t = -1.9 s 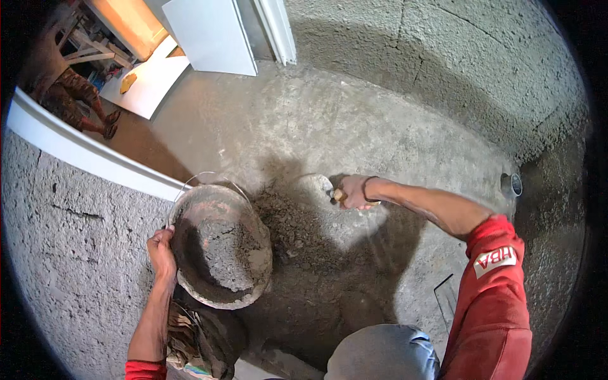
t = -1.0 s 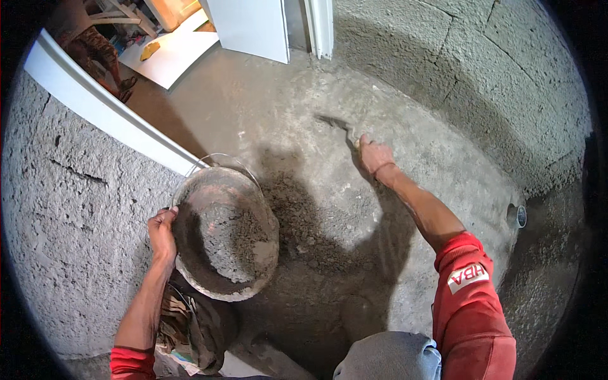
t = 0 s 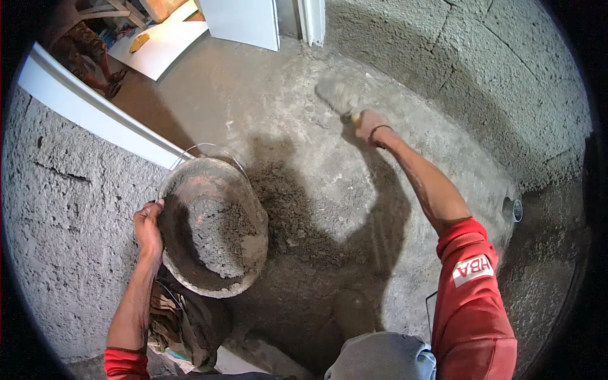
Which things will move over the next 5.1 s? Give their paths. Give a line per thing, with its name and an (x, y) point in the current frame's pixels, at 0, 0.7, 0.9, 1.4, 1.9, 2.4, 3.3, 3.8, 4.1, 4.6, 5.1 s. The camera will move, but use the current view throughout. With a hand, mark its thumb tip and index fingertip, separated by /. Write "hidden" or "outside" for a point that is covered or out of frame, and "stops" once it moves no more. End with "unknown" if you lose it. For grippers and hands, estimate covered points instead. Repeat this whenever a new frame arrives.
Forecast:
wooden-handled trowel: (346, 106) (347, 113) (360, 112) (341, 98) (429, 157) (370, 203) (385, 198) (437, 198) (380, 245) (275, 161) (250, 253)
mortar bucket with wire handle: (212, 227) (210, 231) (212, 226) (214, 228) (212, 226) (217, 229) (258, 203) (351, 122) (337, 126) stops
bucket stuffed with crumpled paper bags: (186, 323) (186, 323) (186, 323) (186, 323) (186, 323) (186, 323) (186, 323) (186, 323) (186, 323) (174, 333) (176, 331)
left hand: (161, 203)/(163, 217) (156, 205)/(160, 219) (158, 202)/(162, 214) (163, 205)/(166, 217) (155, 202)/(157, 213) (163, 197)/(168, 205) (194, 171)/(198, 184) (304, 105)/(305, 122) (250, 168)/(233, 164) (171, 320)/(161, 278) (167, 311)/(152, 287)
right hand: (359, 122)/(361, 125) (366, 138)/(367, 141) (367, 138)/(369, 139) (353, 118)/(356, 120) (434, 187)/(439, 177) (377, 233)/(380, 214) (395, 246)/(391, 238) (448, 226)/(448, 205) (387, 267)/(393, 251) (302, 170)/(301, 161) (279, 271)/(277, 256)

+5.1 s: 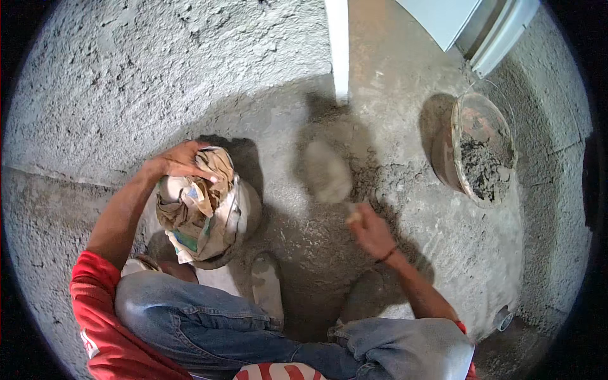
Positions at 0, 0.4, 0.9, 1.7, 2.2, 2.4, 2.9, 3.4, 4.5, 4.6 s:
wooden-handled trowel: (335, 186) (302, 188) (327, 205) (319, 175) (296, 188) (219, 201) (229, 177) (232, 183) (231, 187) (226, 190)
bucket stuffed with crumpled paper bags: (204, 207) (181, 233) (175, 233) (165, 236) (165, 236) (165, 236) (165, 236) (165, 236) (183, 230) (184, 230)
left hand: (214, 183)/(209, 151) (146, 224)/(151, 223) (140, 218)/(149, 217) (248, 331)/(256, 314) (220, 318)/(214, 297) (114, 302)/(126, 271) (168, 318)/(148, 274) (167, 322)/(149, 280) (135, 219)/(135, 222) (134, 218)/(139, 219)
right hand: (349, 219)/(355, 205) (309, 207)/(311, 212) (330, 230)/(335, 232) (303, 199)/(309, 199) (288, 210)/(291, 209) (229, 210)/(234, 212) (246, 206)/(254, 196) (246, 195)/(256, 186) (232, 206)/(237, 208) (230, 208)/(234, 210)

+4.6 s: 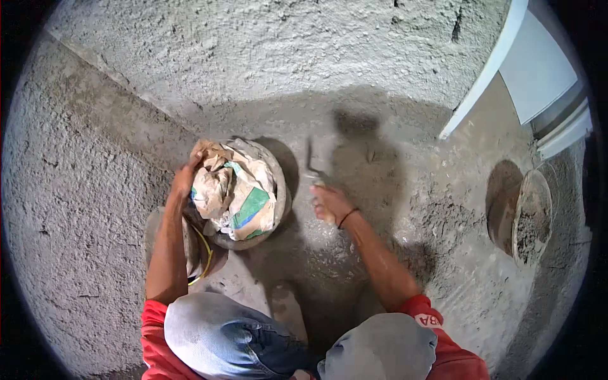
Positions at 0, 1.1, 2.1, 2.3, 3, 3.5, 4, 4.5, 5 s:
wooden-handled trowel: (310, 170) (312, 163) (297, 180) (295, 159) (358, 170) (360, 198) (361, 161) (368, 179) (393, 189)
left hand: (194, 158)/(196, 162) (194, 166)/(197, 174) (191, 170)/(188, 180) (195, 168)/(192, 179) (188, 170)/(183, 179) (191, 169)/(186, 179) (197, 169)/(192, 178) stops
right hand: (307, 189)/(309, 193) (314, 193)/(316, 200) (308, 198)/(310, 206) (306, 173)/(306, 179) (373, 186)/(367, 188) (367, 227)/(362, 228) (366, 197)/(378, 191) (378, 210)/(389, 204) (394, 226)/(405, 224)

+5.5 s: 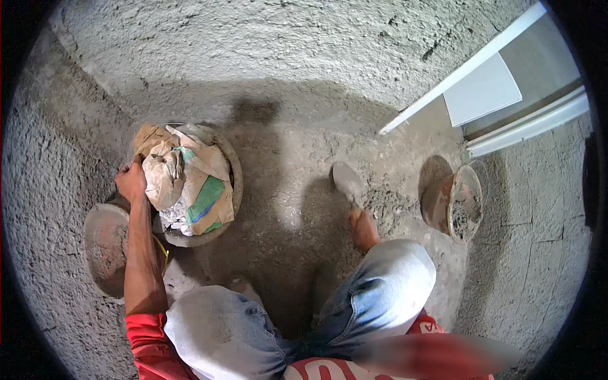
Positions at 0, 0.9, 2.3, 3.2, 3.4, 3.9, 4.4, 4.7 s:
wooden-handled trowel: (351, 188) (350, 176) (354, 163) (352, 188) (349, 193) (349, 195) (349, 193) (290, 204)
right hand: (348, 216)/(354, 224) (350, 207)/(358, 209) (350, 191)/(358, 195) (347, 221)/(359, 215) (348, 222)/(359, 220) (349, 217)/(359, 214) (344, 224)/(356, 218) (297, 231)/(298, 235)

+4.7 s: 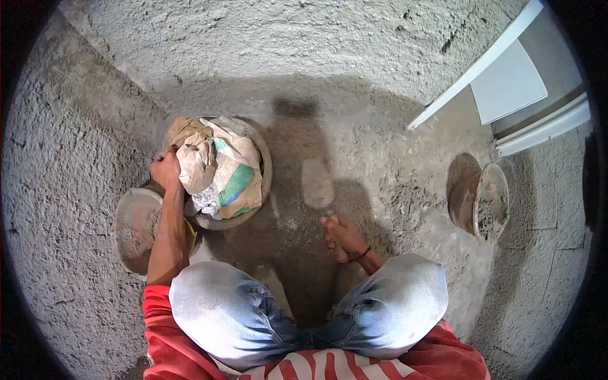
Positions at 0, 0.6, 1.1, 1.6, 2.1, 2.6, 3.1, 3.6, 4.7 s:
wooden-handled trowel: (320, 196) (360, 203) (342, 208) (279, 231) (349, 188) (281, 143) (267, 166) (284, 171) (297, 153)
bucket stuffed with crumpled paper bags: (219, 171) (220, 169) (222, 165) (219, 149) (204, 166) (197, 170) (200, 169) (198, 168) (185, 132)
left hand: (171, 146)/(169, 157) (173, 144)/(169, 154) (180, 121)/(175, 131) (275, 148)/(276, 128) (224, 216)/(228, 206) (229, 202)/(218, 171) (236, 203)/(222, 181) (201, 201)/(209, 200) (169, 163)/(180, 162)
right hand: (325, 222)/(326, 227) (360, 230)/(359, 236) (347, 234)/(349, 236) (295, 254)/(298, 255) (344, 215)/(347, 213) (285, 182)/(283, 177) (277, 182)/(285, 170) (295, 184)/(306, 179) (302, 162)/(318, 163)

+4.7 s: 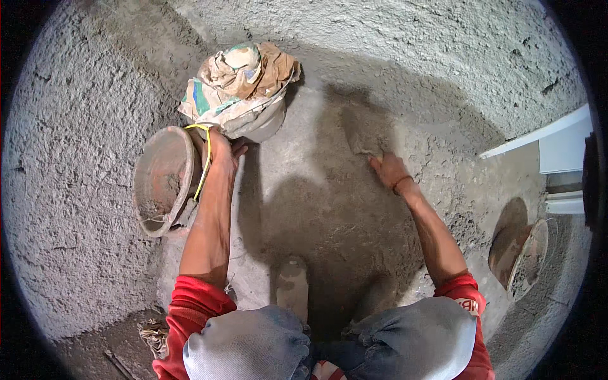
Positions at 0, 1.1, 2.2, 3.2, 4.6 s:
wooden-handled trowel: (362, 147) (359, 155) (394, 188) (357, 201) (379, 184)
left hand: (216, 124)/(228, 125) (208, 128)/(213, 125) (215, 130)/(218, 127) (211, 128)/(216, 125) (192, 127)/(191, 124)
right hand: (366, 160)/(380, 164) (377, 176)/(385, 177) (399, 211)/(401, 207) (366, 223)/(372, 213) (357, 205)/(369, 195)

